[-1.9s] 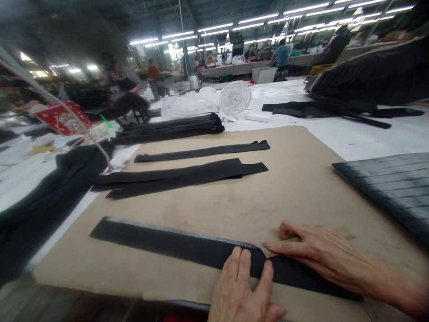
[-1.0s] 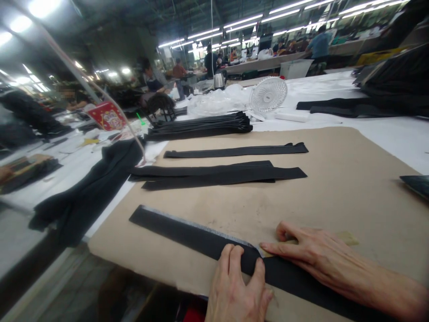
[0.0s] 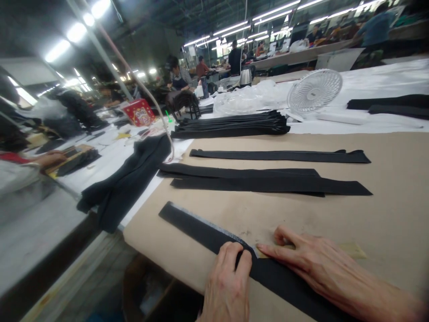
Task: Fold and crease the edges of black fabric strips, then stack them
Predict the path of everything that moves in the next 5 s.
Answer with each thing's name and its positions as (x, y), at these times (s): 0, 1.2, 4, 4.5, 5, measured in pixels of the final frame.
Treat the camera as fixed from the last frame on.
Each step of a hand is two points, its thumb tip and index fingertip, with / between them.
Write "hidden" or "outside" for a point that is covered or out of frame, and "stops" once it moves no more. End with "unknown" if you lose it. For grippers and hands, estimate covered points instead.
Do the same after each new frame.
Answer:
flat wooden creasing tool: (310, 251) (247, 224) hidden (356, 154) hidden
black fabric strip with grey edge: (265, 273) (233, 247) (260, 191) (246, 160) (270, 157)
left hand: (241, 267)/(251, 254) (205, 244)/(200, 225) (200, 174)/(206, 172) unknown
right hand: (285, 255)/(261, 252) (232, 226)/(211, 224) unknown

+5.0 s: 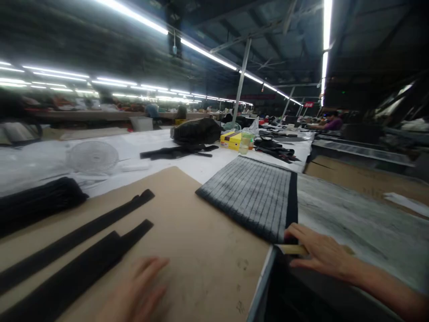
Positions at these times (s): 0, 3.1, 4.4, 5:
flat wooden creasing tool: (305, 250) (136, 272) outside outside
black fabric strip with grey edge: (271, 282) outside stops
plain black fabric strip: (74, 282) outside outside outside
right hand: (293, 253)/(289, 241) (128, 274)/(124, 275) outside outside

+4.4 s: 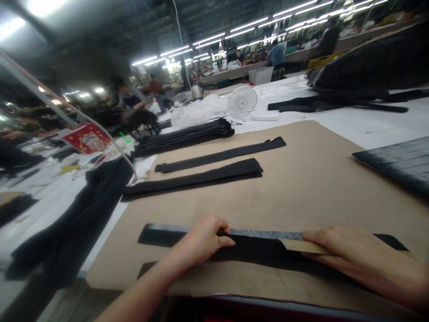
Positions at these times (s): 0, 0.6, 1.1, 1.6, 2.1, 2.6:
flat wooden creasing tool: (315, 249) (305, 241) (310, 243) (319, 242) (328, 242) (333, 241)
left hand: (234, 244)/(226, 243) (227, 239)/(221, 241) (224, 239)/(223, 239) (223, 239)/(235, 234) (233, 252)/(264, 251) (235, 252)/(267, 249)
right hand: (310, 251)/(306, 254) (299, 241)/(299, 250) (295, 245)/(299, 251) unknown

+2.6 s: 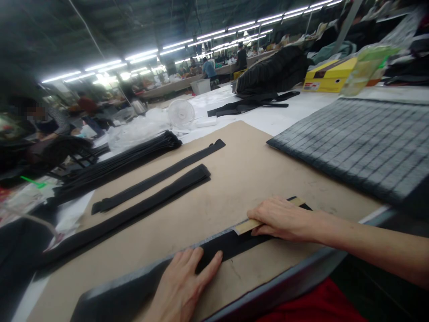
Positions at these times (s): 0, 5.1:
plain black fabric strip: (214, 251) (203, 257)
left hand: (195, 270)/(221, 252) (155, 300)/(149, 264)

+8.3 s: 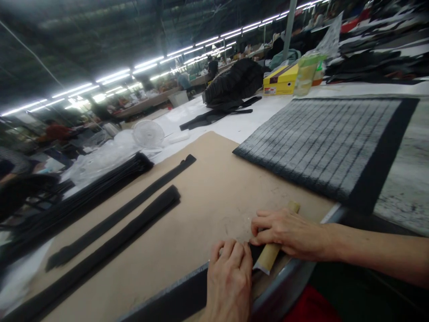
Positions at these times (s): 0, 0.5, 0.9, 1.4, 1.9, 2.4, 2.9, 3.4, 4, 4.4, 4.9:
flat wooden creasing tool: (276, 240) (274, 229) (281, 230) (283, 221) (290, 222) (276, 202) (285, 207) (281, 209) (268, 216) (258, 220) (247, 227)
black fabric strip with grey edge: (178, 284) (184, 282) (187, 279) (185, 281) (185, 280) (172, 290) (173, 290) (172, 289) (186, 280) (191, 277) (195, 275)
plain black fabric strip: (180, 300) (187, 299) (191, 296) (190, 298) (190, 296) (178, 306) (178, 305) (177, 305) (189, 298) (195, 295) (197, 295)
left hand: (245, 260)/(253, 249) (251, 248)/(266, 242) (259, 247)/(268, 253) (259, 250)/(265, 237) (268, 251)/(271, 240) (273, 255)/(267, 235) (275, 249)/(270, 232) (278, 247)/(272, 232) (258, 283)/(244, 259) (262, 288)/(241, 260) (261, 301)/(230, 272)
right hand: (273, 239)/(258, 251) (274, 231)/(262, 236) (286, 229)/(272, 240) (285, 229)/(271, 231) (293, 228)/(282, 239) (261, 217)/(246, 210) (278, 226)/(273, 220) (270, 225)/(269, 223) (253, 238)/(257, 246) (246, 243)/(249, 251) (234, 251)/(239, 258)

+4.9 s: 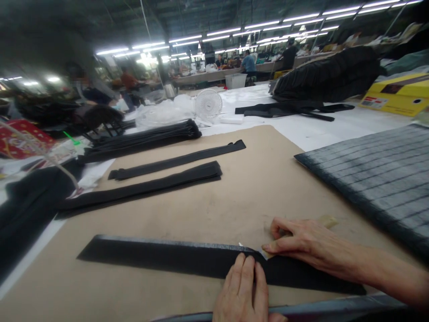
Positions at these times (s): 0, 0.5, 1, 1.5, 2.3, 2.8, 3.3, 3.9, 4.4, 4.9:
flat wooden creasing tool: (300, 238) (270, 234) (246, 230) (229, 228) (210, 226) (196, 224) (204, 226) (199, 222) (194, 223) (184, 222)
black fabric strip with grey edge: (214, 246) (214, 248) (209, 249) (196, 250) (174, 250) (169, 248) (172, 249) (166, 247) (164, 247) (156, 246)
plain black fabric strip: (213, 262) (212, 263) (208, 264) (195, 264) (175, 262) (170, 260) (171, 264) (165, 262) (163, 261) (156, 259)
left hand: (287, 311)/(260, 266) (260, 306)/(242, 263) (240, 301)/(215, 260) (199, 278)/(199, 257) (160, 267)/(170, 252) (160, 267)/(157, 249) (161, 267)/(156, 247) (144, 271)/(157, 250) (144, 270)/(144, 250) (138, 263)/(134, 246)
right hand: (278, 252)/(275, 260) (249, 250)/(243, 257) (226, 245)/(220, 253) (209, 243)/(201, 250) (191, 239)/(180, 247) (173, 239)/(167, 247) (183, 242)/(178, 249) (178, 241)/(169, 249) (174, 240)/(163, 250) (165, 237)/(152, 245)

